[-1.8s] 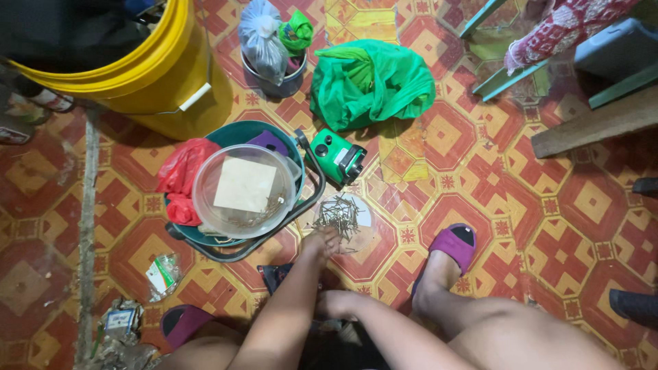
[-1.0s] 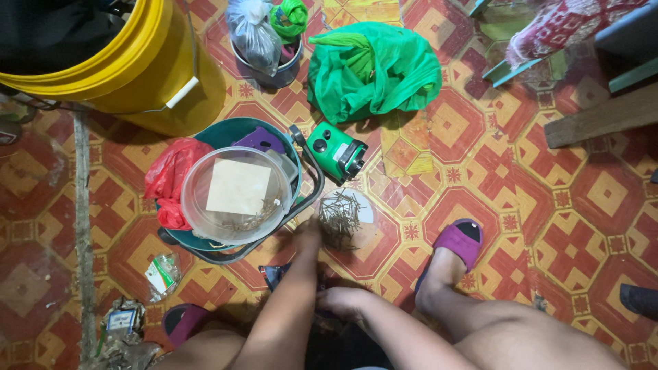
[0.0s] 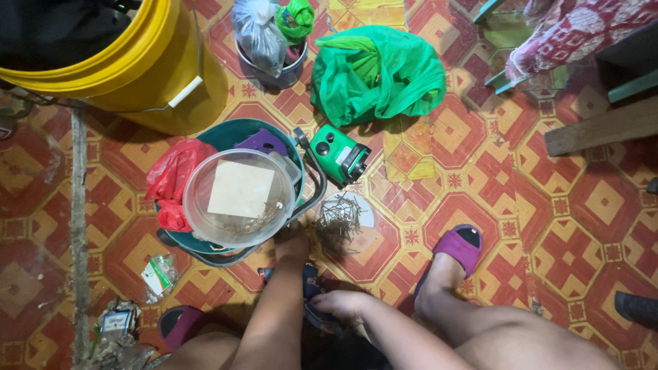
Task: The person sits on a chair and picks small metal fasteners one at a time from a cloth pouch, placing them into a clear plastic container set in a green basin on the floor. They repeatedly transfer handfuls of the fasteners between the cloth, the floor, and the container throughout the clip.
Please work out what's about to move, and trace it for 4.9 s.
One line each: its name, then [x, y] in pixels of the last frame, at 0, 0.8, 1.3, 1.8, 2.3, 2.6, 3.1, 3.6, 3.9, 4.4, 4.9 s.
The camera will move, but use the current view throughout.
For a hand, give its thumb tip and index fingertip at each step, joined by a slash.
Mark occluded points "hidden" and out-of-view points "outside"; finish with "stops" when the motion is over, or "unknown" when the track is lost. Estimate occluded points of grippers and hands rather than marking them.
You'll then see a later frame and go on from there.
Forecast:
blue-gray patterned cloth pouch: [311, 291] [312, 303] [294, 300] [301, 294] [291, 277] [298, 267] [315, 259] [313, 263] [312, 264] [318, 266] [316, 276]
clear round plastic container: [240, 197] [240, 197] [240, 192] [240, 194] [232, 207] [230, 220] stops
left hand: [301, 236]/[297, 223] [342, 224]/[340, 225] [226, 214]/[227, 219] [230, 224]/[233, 228] [236, 237]/[228, 226] [269, 247]/[266, 236] [300, 237]/[298, 233] [299, 238]/[298, 232] [300, 237]/[300, 230] [317, 254]/[310, 250] [316, 248]/[308, 243]
right hand: [318, 308]/[310, 305] [316, 299]/[313, 303] [312, 294]/[306, 294] [317, 273]/[305, 281] [302, 274]/[294, 251] [306, 265]/[298, 242] [332, 243]/[309, 235] [326, 238]/[308, 238] [327, 238]/[307, 240] [331, 246]/[307, 237] [326, 250]/[303, 245]

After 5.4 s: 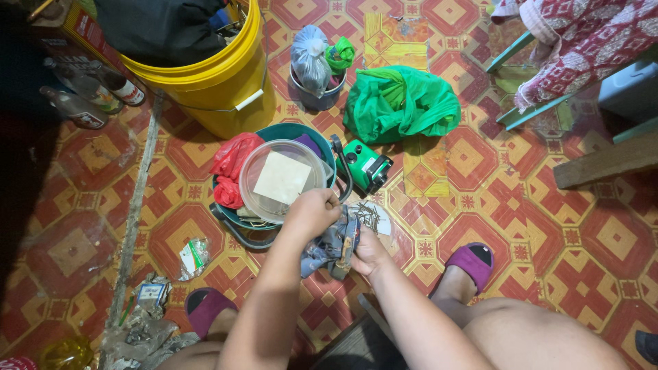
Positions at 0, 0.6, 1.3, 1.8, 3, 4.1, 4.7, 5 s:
blue-gray patterned cloth pouch: [334, 245] [334, 242] [336, 241] [337, 237] [341, 232] [335, 263] [338, 302] [339, 301]
handful of small metal nails: hidden hidden hidden [333, 206] [328, 195] [322, 206] [348, 227] [356, 218]
left hand: [340, 211]/[334, 207] [341, 209]/[335, 208] [345, 208]/[337, 208] [339, 216]/[338, 208] [337, 196]/[333, 192] [312, 191]/[324, 197] [346, 220]/[349, 226] [355, 220]/[350, 217]
right hand: [342, 223]/[332, 219] [343, 222]/[334, 216] [342, 218]/[333, 215] [343, 221]/[335, 211] [357, 213]/[339, 201] [333, 240]/[321, 253] [323, 292]/[320, 299] [333, 284]/[331, 289]

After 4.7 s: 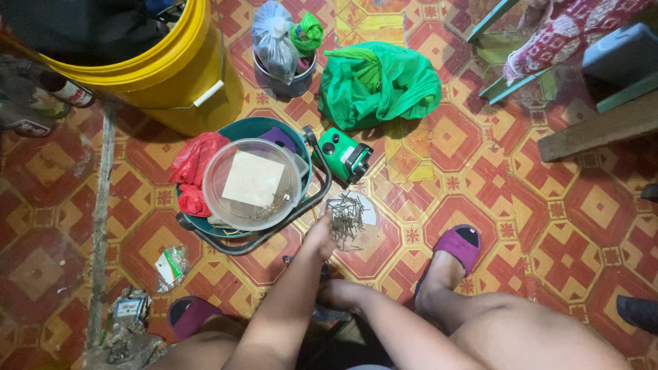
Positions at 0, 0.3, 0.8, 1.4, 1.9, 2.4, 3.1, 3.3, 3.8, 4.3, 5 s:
blue-gray patterned cloth pouch: [327, 303] [329, 297] [318, 314] [318, 314] [318, 314] [318, 314] [318, 314] [318, 314] [321, 296] [318, 290] [310, 273]
clear round plastic container: [252, 184] [252, 184] [234, 186] [291, 185] [314, 228] [319, 273] [310, 234] [292, 200] [266, 183] stops
left hand: [330, 213]/[335, 217] [339, 215]/[334, 211] [285, 201]/[281, 192] [259, 209]/[258, 212] [260, 211]/[256, 211] [282, 227]/[277, 226] [265, 207]/[263, 210] [236, 187]/[237, 188] [223, 158]/[220, 155] [265, 190]/[270, 185] [272, 200]/[272, 198]
right hand: [310, 295]/[308, 302] [322, 281]/[320, 286] [312, 261]/[303, 260] outside outside [359, 298]/[344, 281] [353, 243]/[345, 232] [357, 229]/[350, 218] [340, 270]/[341, 265] [323, 284]/[323, 278] [322, 252]/[310, 253]

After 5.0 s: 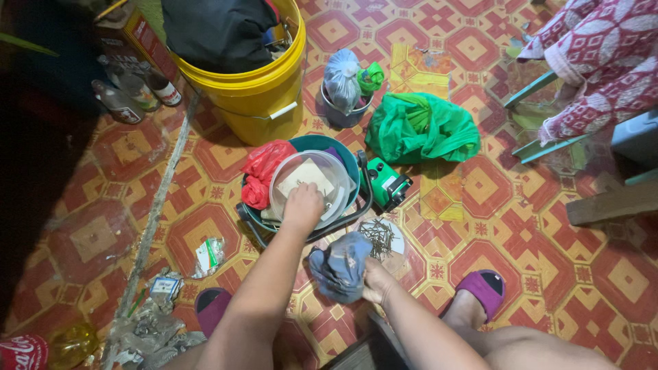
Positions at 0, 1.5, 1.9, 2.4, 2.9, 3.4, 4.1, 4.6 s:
blue-gray patterned cloth pouch: [340, 267] [371, 272] [366, 259] [371, 253] [366, 258] [388, 264] [375, 269] [409, 234]
left hand: [316, 201]/[316, 201] [352, 238]/[351, 232] [346, 235]/[348, 227] [352, 226]/[353, 219] [351, 231]/[352, 225] [360, 234]/[357, 226] [350, 235]/[351, 234] [353, 227]/[355, 234]
right hand: [350, 256]/[338, 256] [382, 232]/[366, 227] [369, 229]/[356, 224] [361, 233]/[353, 225] [359, 235]/[352, 226] [400, 230]/[369, 224] [387, 238]/[354, 236] [436, 208]/[414, 207]

